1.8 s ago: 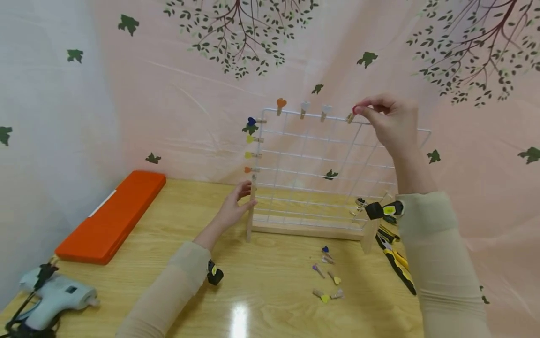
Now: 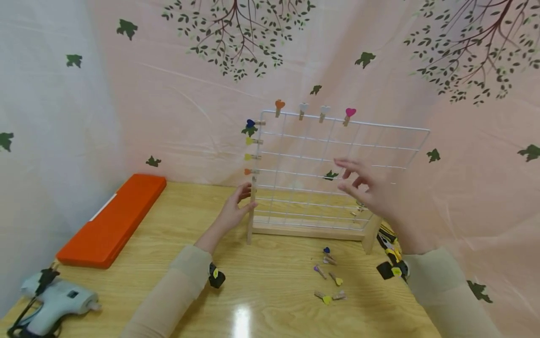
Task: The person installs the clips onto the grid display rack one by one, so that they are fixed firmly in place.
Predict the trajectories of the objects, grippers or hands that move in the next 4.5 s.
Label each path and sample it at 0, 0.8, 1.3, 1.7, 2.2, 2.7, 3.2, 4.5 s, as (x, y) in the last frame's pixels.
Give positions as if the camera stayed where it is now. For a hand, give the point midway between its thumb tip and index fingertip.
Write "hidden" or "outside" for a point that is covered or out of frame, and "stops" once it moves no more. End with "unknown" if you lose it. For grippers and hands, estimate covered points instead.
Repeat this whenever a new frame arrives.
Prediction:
dark blue heart clip: (327, 252) (325, 250) (329, 245) (350, 195) (386, 127) (376, 119) stops
right hand: (338, 176) (324, 251) (329, 244) (352, 196) (393, 121) (378, 111) (378, 111) (327, 258)

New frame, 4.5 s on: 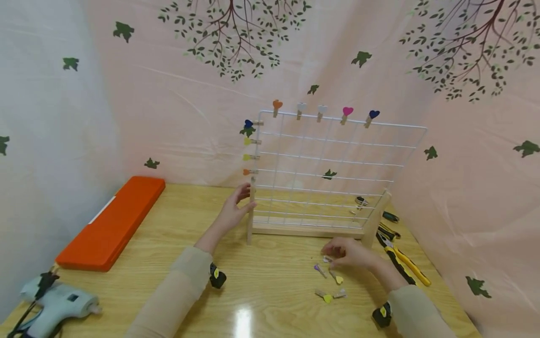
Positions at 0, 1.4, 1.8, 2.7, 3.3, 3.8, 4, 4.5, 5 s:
white heart clip: (327, 260) (336, 224) (357, 194) (396, 116) stops
right hand: (326, 257) (333, 226) (357, 193) (400, 107) (395, 114) (363, 173) (343, 209) (317, 257) (312, 268)

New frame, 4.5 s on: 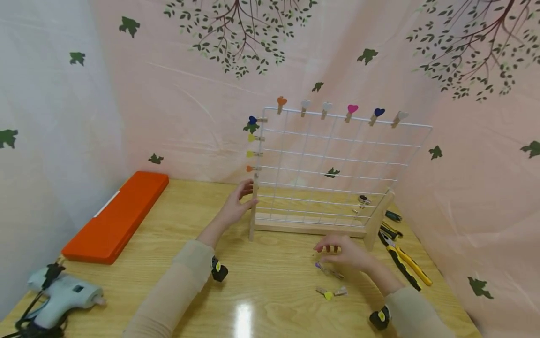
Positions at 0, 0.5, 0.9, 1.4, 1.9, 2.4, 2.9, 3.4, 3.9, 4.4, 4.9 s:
purple heart clip: (320, 267) (321, 266) (321, 266) (319, 253) (330, 226) (375, 173) (423, 120) stops
right hand: (318, 255) (314, 266) (318, 267) (318, 252) (330, 226) (384, 173) (431, 111) (427, 113) (428, 114) (390, 173) (346, 241)

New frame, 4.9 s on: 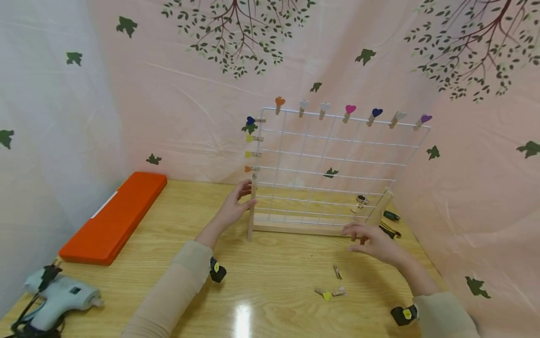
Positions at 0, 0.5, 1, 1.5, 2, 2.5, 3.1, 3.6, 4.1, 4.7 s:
yellow heart clip: (337, 272) (337, 272) (334, 270) (340, 241) (378, 192) (427, 152) (421, 143) stops
right hand: (345, 241) (335, 270) (334, 272) (338, 243) (387, 189) (436, 153) (430, 141) (408, 157) (330, 239) (322, 290)

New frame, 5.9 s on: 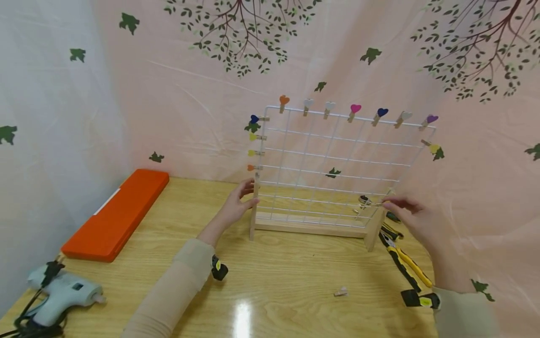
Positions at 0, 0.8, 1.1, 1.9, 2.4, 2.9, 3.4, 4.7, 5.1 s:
yellow heart clip: (381, 204) (423, 162) stops
white heart clip: (341, 292) (341, 292) (341, 292) (341, 292) (341, 292) (341, 292) (340, 287) (411, 188) (415, 182)
right hand: (384, 205) (432, 161) (427, 160) (406, 183) (347, 255) (346, 291) (345, 285) (417, 190) (424, 182)

